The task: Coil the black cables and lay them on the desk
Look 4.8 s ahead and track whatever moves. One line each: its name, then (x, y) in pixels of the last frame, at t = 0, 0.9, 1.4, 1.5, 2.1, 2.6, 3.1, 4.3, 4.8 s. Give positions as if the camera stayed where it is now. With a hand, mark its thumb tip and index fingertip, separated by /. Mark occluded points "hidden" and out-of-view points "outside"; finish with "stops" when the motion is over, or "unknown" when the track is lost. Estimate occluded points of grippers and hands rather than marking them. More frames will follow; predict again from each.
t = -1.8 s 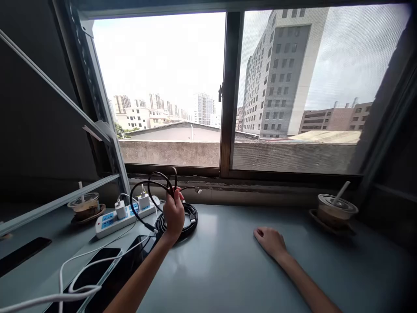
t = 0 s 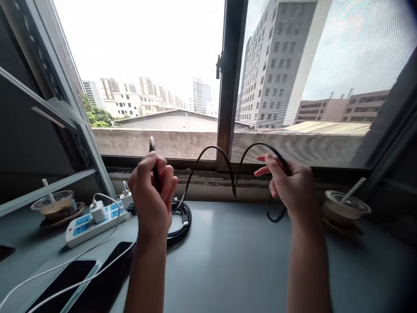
black HDMI cable: (222, 165) (240, 189) (215, 184) (214, 179) (238, 174) (242, 165) (222, 163) (215, 177) (212, 178)
left hand: (157, 153)/(161, 175) (239, 190)/(222, 145) (197, 161)/(196, 185) (192, 157)/(182, 186) (222, 176)/(225, 199) (228, 176)/(235, 182) (201, 155)/(207, 166) (184, 154)/(182, 194) (166, 154)/(173, 198)
right hand: (266, 154)/(257, 160) (249, 173)/(240, 163) (234, 172)/(227, 167) (224, 170)/(220, 162) (247, 166)/(272, 188) (264, 165)/(285, 186) (249, 150)/(256, 168) (229, 164)/(232, 170) (225, 184)/(230, 190)

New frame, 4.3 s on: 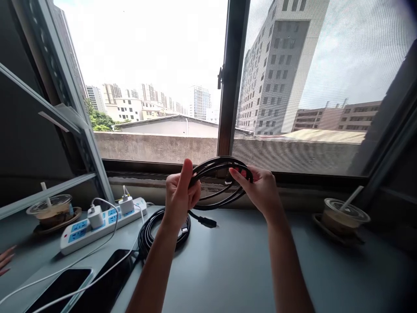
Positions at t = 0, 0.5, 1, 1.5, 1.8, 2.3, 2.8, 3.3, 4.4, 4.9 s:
black HDMI cable: (217, 183) (215, 184) (212, 184) (215, 188) (213, 183) (218, 196) (222, 198) (232, 194) (223, 182) (222, 193)
left hand: (188, 160)/(184, 200) (171, 160)/(176, 204) (175, 154)/(173, 195) (183, 165)/(183, 192) (179, 155)/(176, 193) (200, 165)/(189, 190) (206, 167)/(199, 192) (216, 166)/(211, 192) (210, 179)/(210, 184) (217, 180)/(206, 185)
right hand: (230, 171)/(233, 176) (226, 190)/(232, 196) (227, 194)/(231, 195) (231, 187)/(230, 194) (233, 184)/(237, 193) (236, 169)/(218, 164) (236, 170)/(223, 162) (242, 163)/(235, 161) (237, 187)/(240, 165) (237, 181)/(227, 161)

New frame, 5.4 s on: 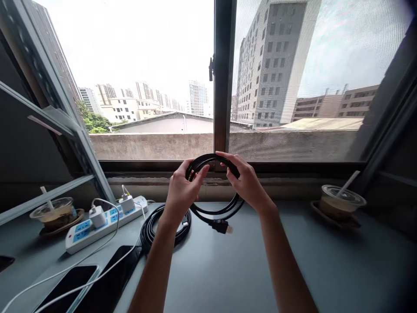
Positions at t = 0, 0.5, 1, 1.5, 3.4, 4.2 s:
black HDMI cable: (215, 185) (200, 181) (205, 182) (214, 174) (219, 217) (221, 216)
left hand: (209, 170)/(203, 165) (197, 162)/(191, 160) (201, 161)/(200, 162) (207, 175)/(202, 181) (235, 232)/(221, 200) (232, 237)/(219, 201)
right hand: (229, 171)/(217, 153) (222, 174)/(214, 151) (219, 168)/(219, 164) (229, 165)/(229, 165) unknown

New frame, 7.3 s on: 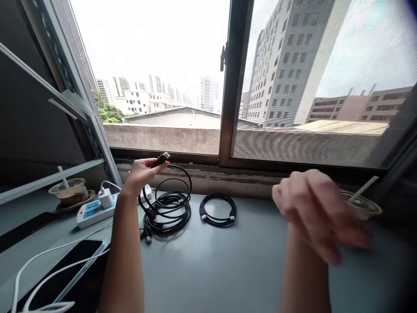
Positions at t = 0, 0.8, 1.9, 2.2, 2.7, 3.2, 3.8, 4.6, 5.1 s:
black HDMI cable: (167, 184) (182, 185) (205, 176) (208, 176) (196, 177) (220, 172) (230, 165) (280, 153) (237, 167)
bundle of black cables: (167, 216) (167, 216) (167, 216) (167, 216) (167, 216) (172, 219) (177, 200) (174, 199) (177, 212)
left hand: (172, 164)/(167, 165) (182, 162)/(174, 154) (177, 188)/(169, 192) (180, 192)/(171, 194) (190, 155)/(192, 163) (174, 199)/(167, 197) (185, 161)/(178, 171) (171, 159)/(171, 170) (178, 186)/(172, 194)

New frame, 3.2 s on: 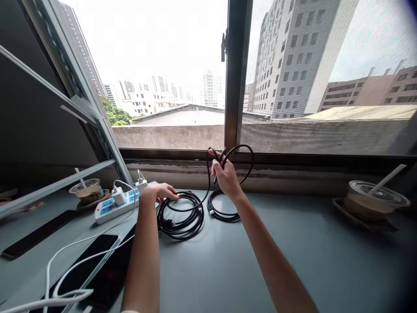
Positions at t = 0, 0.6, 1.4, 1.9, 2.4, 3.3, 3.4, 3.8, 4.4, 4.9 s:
black HDMI cable: (225, 167) (234, 159) (288, 144) (241, 160) (277, 156) (253, 171) (250, 168) (231, 175) (223, 194) (231, 184)
bundle of black cables: (180, 215) (183, 196) (181, 195) (185, 208) (180, 212) stops
left hand: (181, 195)/(175, 193) (189, 157)/(183, 167) (176, 156)/(176, 167) (185, 183)/(179, 191) unknown
right hand: (213, 160)/(208, 151) (221, 153)/(215, 146) (295, 130)/(287, 126) (258, 136)/(243, 134) (275, 132)/(273, 125) (268, 158)/(256, 174) (266, 156)/(247, 176) (262, 156)/(246, 161) (238, 154)/(239, 174) (244, 159)/(244, 155)

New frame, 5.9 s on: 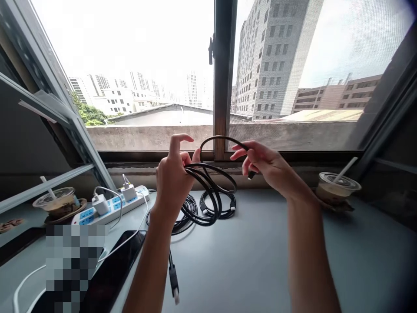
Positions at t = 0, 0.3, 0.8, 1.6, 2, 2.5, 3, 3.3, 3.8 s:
black HDMI cable: (208, 181) (205, 186) (221, 162) (215, 176) (227, 166) (225, 151) (213, 166) (219, 166) (225, 165)
left hand: (201, 155)/(196, 145) (200, 161)/(197, 142) (207, 158)/(201, 142) (210, 158)/(206, 178) (212, 162)/(207, 178) (215, 153)/(222, 163) (207, 156)/(207, 165) (212, 155)/(210, 167) (206, 147)/(205, 168)
right hand: (247, 151)/(233, 151) (210, 191)/(205, 166) (233, 163)/(231, 155) (214, 176)/(212, 180) (235, 155)/(229, 141) (241, 146)/(241, 134) (224, 158)/(220, 140) (238, 140)/(225, 133) (242, 140)/(227, 134)

